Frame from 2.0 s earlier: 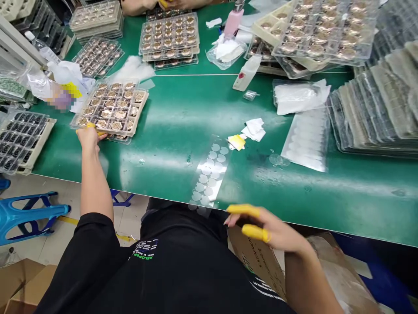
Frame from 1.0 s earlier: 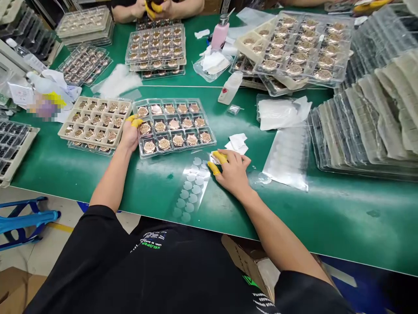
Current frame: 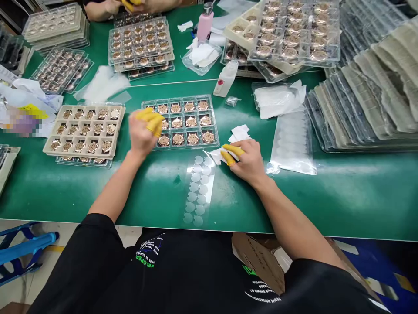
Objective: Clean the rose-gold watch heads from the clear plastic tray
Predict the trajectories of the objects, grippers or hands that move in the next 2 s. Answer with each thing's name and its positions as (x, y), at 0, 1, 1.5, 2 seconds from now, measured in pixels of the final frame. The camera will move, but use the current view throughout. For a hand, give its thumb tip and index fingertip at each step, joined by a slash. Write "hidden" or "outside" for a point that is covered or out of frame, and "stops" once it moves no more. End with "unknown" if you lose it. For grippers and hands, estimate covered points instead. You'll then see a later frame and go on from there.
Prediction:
small white cleaning cloth: (218, 156) (220, 142) (230, 138) (237, 140)
left hand: (166, 130)/(167, 125) (193, 163)/(196, 154) (211, 136)/(205, 136) (210, 137)/(213, 128)
right hand: (224, 151)/(223, 146) (219, 143)/(221, 139) (223, 140)/(227, 133) (229, 139)/(229, 135)

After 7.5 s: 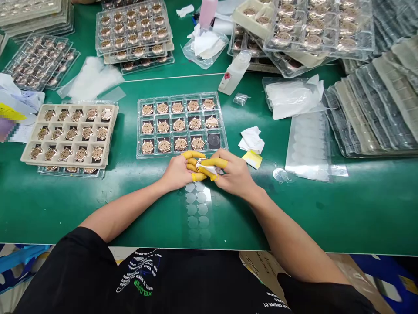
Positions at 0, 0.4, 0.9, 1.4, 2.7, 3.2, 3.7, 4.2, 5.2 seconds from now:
rose-gold watch head: (201, 164) (202, 163) (198, 156) (186, 144) (195, 168) (197, 167) stops
small white cleaning cloth: (210, 168) (221, 165) (232, 149) (236, 148) stops
metal tweezers: hidden hidden hidden (197, 162) (207, 164) (208, 171) (205, 175) stops
left hand: (209, 181)/(204, 159) (209, 179)/(205, 158) (205, 169)/(196, 150) (198, 156)/(183, 138) (198, 180)/(197, 162) (201, 180)/(198, 160) (203, 178)/(200, 158) stops
right hand: (209, 164)/(204, 163) (209, 164)/(206, 164) (218, 153)/(221, 145) (198, 175)/(199, 157) (208, 171)/(206, 161) (215, 170)/(214, 170) (203, 164)/(205, 162) stops

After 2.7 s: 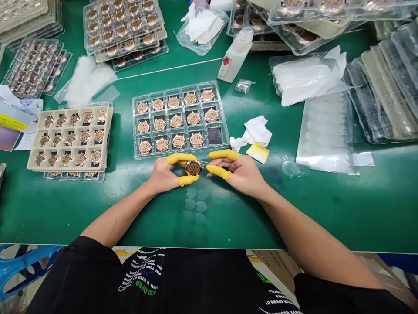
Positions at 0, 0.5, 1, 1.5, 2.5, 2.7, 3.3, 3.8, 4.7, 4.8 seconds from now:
small yellow pad: (258, 153) (258, 153) (258, 153) (258, 153) (258, 153) (258, 153) (258, 153) (242, 157) (214, 164) (205, 167)
metal tweezers: (205, 162) (207, 169) (204, 173) (203, 173) (203, 173) (203, 173) (203, 173) (205, 172) (196, 172) (196, 172)
right hand: (206, 170)/(205, 159) (214, 168)/(213, 168) (201, 163)/(203, 161) (200, 163)/(201, 162) (200, 164)/(201, 162) (200, 164)/(201, 163) (200, 164)/(201, 162) (240, 144)/(244, 137) (211, 165)/(211, 162) (202, 167)/(200, 164)

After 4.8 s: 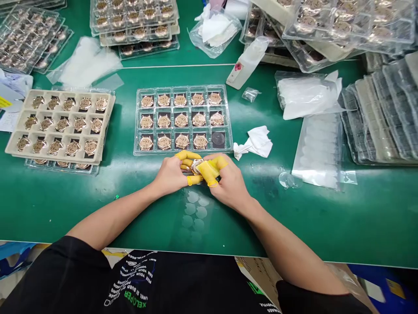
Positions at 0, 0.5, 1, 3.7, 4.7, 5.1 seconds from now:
rose-gold watch head: (197, 166) (198, 168) (198, 167) hidden (219, 140) (219, 140)
rose-gold watch head: (201, 141) (201, 141) (201, 141) (201, 141) (203, 170) (197, 167)
small yellow pad: (208, 170) (219, 166) (227, 162) (241, 173) stops
metal tweezers: (197, 174) (202, 176) (202, 175) (200, 165) (194, 173) (195, 174)
left hand: (203, 181)/(200, 161) (203, 182)/(201, 162) (203, 180)/(200, 161) (199, 171)/(199, 158) (206, 185)/(203, 161) (202, 178)/(200, 160)
right hand: (205, 170)/(203, 166) (220, 168)/(212, 167) (224, 164)/(216, 154) (204, 120)/(204, 121) (200, 170)/(209, 157) (214, 158)/(215, 152)

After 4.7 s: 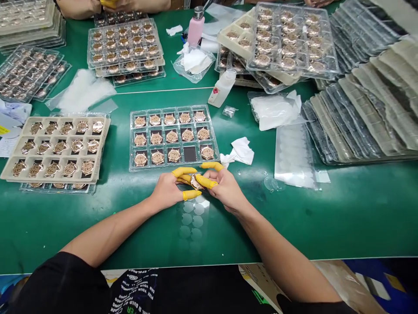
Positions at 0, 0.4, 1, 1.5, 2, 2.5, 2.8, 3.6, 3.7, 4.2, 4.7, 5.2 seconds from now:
rose-gold watch head: (196, 181) (191, 179) (191, 177) (189, 179) (190, 177) (190, 177) (191, 176) (188, 176) (191, 174) (198, 191) (197, 187) (192, 176)
small white cleaning cloth: (226, 159) (230, 164) (235, 171) (200, 181) (208, 183) (208, 178) (209, 179) (202, 182) (206, 182) (224, 181) hidden hidden
metal tweezers: (188, 185) (189, 186) (188, 184) (184, 185) (185, 184) (185, 183) (185, 184) (183, 183) (188, 181) (192, 181) (196, 180) (200, 180)
left hand: (200, 196)/(196, 173) (196, 189)/(192, 172) (197, 188)/(192, 170) (196, 190)/(195, 171) (195, 189)/(193, 170) (195, 190)/(194, 171) (195, 189)/(193, 170) (197, 188)/(193, 168) (197, 187)/(192, 168) (198, 198)/(201, 186) (199, 198)/(200, 180) (199, 191)/(194, 170)
right hand: (193, 182)/(200, 169) (205, 170)/(205, 164) (231, 163)/(237, 168) (197, 180)/(191, 180) (196, 179)/(193, 179) (196, 177)/(196, 177) (197, 177)/(196, 177) (196, 173)/(195, 173) (204, 166)/(203, 167) (205, 183)/(204, 181) (205, 173)/(202, 174) (213, 170)/(211, 169)

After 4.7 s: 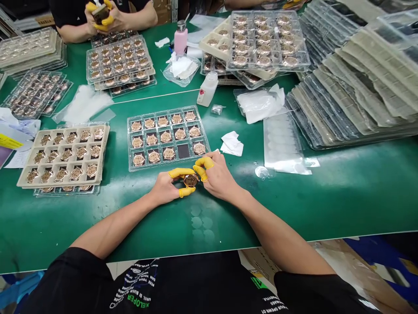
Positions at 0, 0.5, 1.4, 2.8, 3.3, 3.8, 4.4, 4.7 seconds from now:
rose-gold watch head: (190, 181) (186, 172) (187, 174) (187, 174) (185, 176) (186, 171) (194, 167) (185, 152)
small yellow pad: (215, 174) (215, 174) (215, 174) (197, 175) (195, 174) (205, 168) (211, 174) (213, 177)
metal tweezers: (190, 176) (194, 175) (184, 181) (184, 181) (184, 182) (191, 178) (188, 179) (182, 179)
left hand: (193, 191)/(194, 175) (193, 185)/(188, 167) (195, 186)/(189, 167) (192, 185)/(190, 168) (193, 190)/(189, 171) (192, 183)/(187, 166) (193, 185)/(190, 167) (193, 185)/(192, 175)
right hand: (198, 168)/(195, 169) (204, 165)/(203, 164) (192, 172)/(193, 175) (202, 180)/(197, 176) (194, 181)/(192, 178) (207, 170)/(206, 168) (194, 164)/(195, 159) (184, 151)/(183, 148)

